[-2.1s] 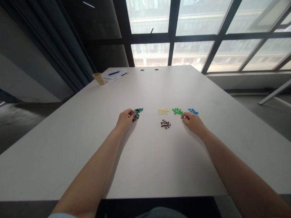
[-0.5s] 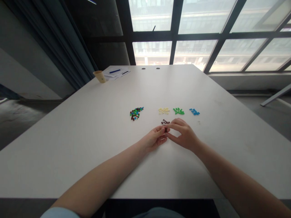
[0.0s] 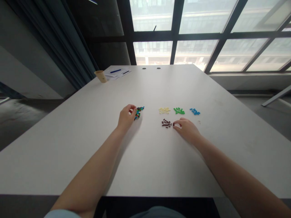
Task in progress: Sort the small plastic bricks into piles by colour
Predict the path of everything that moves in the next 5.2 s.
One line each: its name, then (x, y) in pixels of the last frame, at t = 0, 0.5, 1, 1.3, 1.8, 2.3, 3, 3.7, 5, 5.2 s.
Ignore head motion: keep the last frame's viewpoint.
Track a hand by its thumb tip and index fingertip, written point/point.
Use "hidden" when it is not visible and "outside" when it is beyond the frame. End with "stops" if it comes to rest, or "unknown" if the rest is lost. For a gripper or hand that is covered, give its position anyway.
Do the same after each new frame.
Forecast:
small brown brick: hidden hidden hidden (145, 118) (160, 122) (162, 123) (162, 125) (164, 127) hidden hidden
small brown brick: hidden hidden hidden hidden hidden hidden hidden hidden (141, 115) (147, 116)
left hand: (137, 109)/(137, 110) (133, 120)/(132, 119) (134, 119)/(136, 119) (146, 118)/(144, 117) (157, 122)/(157, 120) (158, 123)/(159, 120) (162, 125)/(160, 123) (164, 124)/(161, 127) (143, 115)/(143, 114) (149, 115)/(148, 115)
right hand: (175, 125)/(173, 125) (175, 125)/(173, 124) (177, 123)/(175, 123) (176, 123)/(175, 122) (175, 126)/(171, 125) (176, 124)/(173, 121) (172, 124)/(168, 121) (168, 127)/(166, 128) (176, 122)/(170, 121) (176, 122)/(171, 121)

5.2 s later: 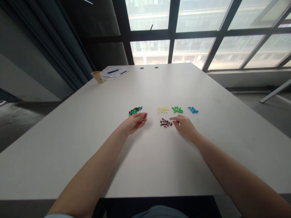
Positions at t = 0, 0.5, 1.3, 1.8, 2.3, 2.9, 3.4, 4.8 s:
small brown brick: (145, 116) (159, 126) (162, 131) (162, 131) (160, 125) (161, 128) (160, 124) hidden
left hand: (147, 115)/(146, 115) (158, 124)/(160, 121) (160, 131)/(164, 128) (160, 130)/(164, 127) (161, 124)/(158, 122) (163, 127)/(160, 126) (135, 112)/(135, 113) (131, 117)/(130, 117)
right hand: (175, 121)/(169, 120) (174, 121)/(169, 119) (173, 121)/(169, 119) (173, 121)/(169, 118) (171, 121)/(168, 119) (163, 129)/(160, 128) (161, 122)/(159, 124) (171, 121)/(167, 119)

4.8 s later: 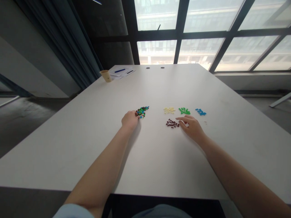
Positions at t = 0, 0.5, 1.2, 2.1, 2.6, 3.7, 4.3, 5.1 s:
long brown brick: hidden hidden (173, 127) (174, 132) (175, 133) (171, 129) stops
small blue brick: (141, 117) (141, 117) (141, 117) (141, 117) (141, 117) (141, 117) (152, 121) (174, 127)
left hand: (139, 116)/(138, 116) (141, 121)/(140, 121) (173, 129)/(169, 130) (174, 136)/(176, 129) (175, 138)/(178, 131) (138, 113)/(141, 111) (142, 116)/(141, 116) (174, 127)/(173, 126)
right hand: (180, 121)/(175, 120) (185, 120)/(180, 119) (182, 122)/(177, 121) (182, 122)/(177, 121) (183, 125)/(177, 124) (173, 131)/(171, 132) (177, 128)/(174, 129) (178, 127)/(176, 130)

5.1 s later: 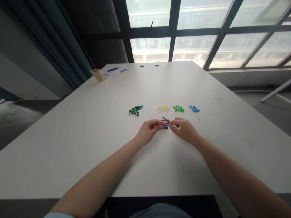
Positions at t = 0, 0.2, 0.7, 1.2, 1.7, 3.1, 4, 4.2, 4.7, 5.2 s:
small blue brick: (165, 126) (165, 126) (166, 127) (179, 113) (202, 109) hidden hidden hidden hidden hidden
small green brick: hidden hidden hidden hidden hidden hidden hidden hidden (159, 122) (169, 131)
left hand: (165, 126)/(165, 125) (166, 127)/(164, 126) (166, 127)/(163, 126) (151, 117)/(151, 117) (143, 114)/(143, 113) (140, 115)/(140, 115) (143, 116)/(145, 116) (151, 118)/(152, 115) (161, 125)/(155, 124) (160, 123)/(158, 123)
right hand: (171, 125)/(169, 128) (171, 125)/(169, 128) (169, 129)/(165, 127) (183, 114)/(180, 112) (202, 110)/(204, 109) (190, 112)/(184, 110) (188, 112)/(183, 111) stops

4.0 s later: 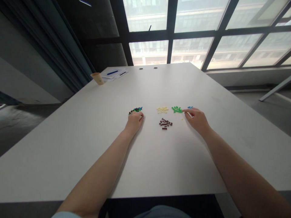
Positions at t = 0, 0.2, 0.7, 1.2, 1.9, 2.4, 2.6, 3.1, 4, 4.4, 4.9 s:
small green brick: hidden hidden (157, 123) (168, 131) (179, 130) (172, 129) (169, 129) (157, 128) (166, 129) (182, 113) (185, 111)
left hand: (143, 118)/(144, 117) (150, 119)/(151, 116) (159, 126)/(154, 125) (159, 124)/(157, 124) (179, 131)/(178, 129) (174, 130)/(175, 130) (168, 130)/(165, 129) (156, 130)/(159, 127) (167, 128)/(170, 132) (154, 117)/(158, 121) (137, 110)/(137, 112)
right hand: (186, 113)/(181, 112) (186, 113)/(182, 111) (186, 113)/(181, 112) (185, 113)/(181, 112) (185, 115)/(183, 116) (185, 115)/(183, 116) (184, 116)/(182, 116) (183, 116)/(181, 117) (167, 131)/(164, 129) (182, 114)/(180, 113) (186, 112)/(184, 111)

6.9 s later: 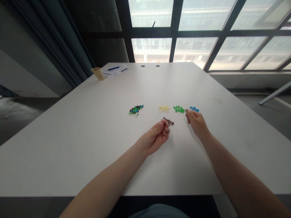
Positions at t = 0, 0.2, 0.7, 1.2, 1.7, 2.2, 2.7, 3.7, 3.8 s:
tiny brown brick: (164, 124) (164, 127) (164, 129) (168, 127) (171, 122) (171, 125) hidden hidden hidden
left hand: (164, 123)/(164, 122) (164, 126)/(163, 124) (163, 132)/(165, 124) (169, 128)/(167, 125) (159, 117)/(157, 120) (136, 110)/(136, 110) (137, 118)/(137, 117) (152, 117)/(149, 114) (155, 121)/(153, 118)
right hand: (186, 110)/(190, 119) (185, 110)/(190, 119) (185, 110)/(189, 120) (174, 127)/(170, 122) (172, 123)/(170, 123) (172, 125)/(171, 126) (180, 117)/(188, 124) (179, 119)/(186, 125) (179, 119)/(186, 125)

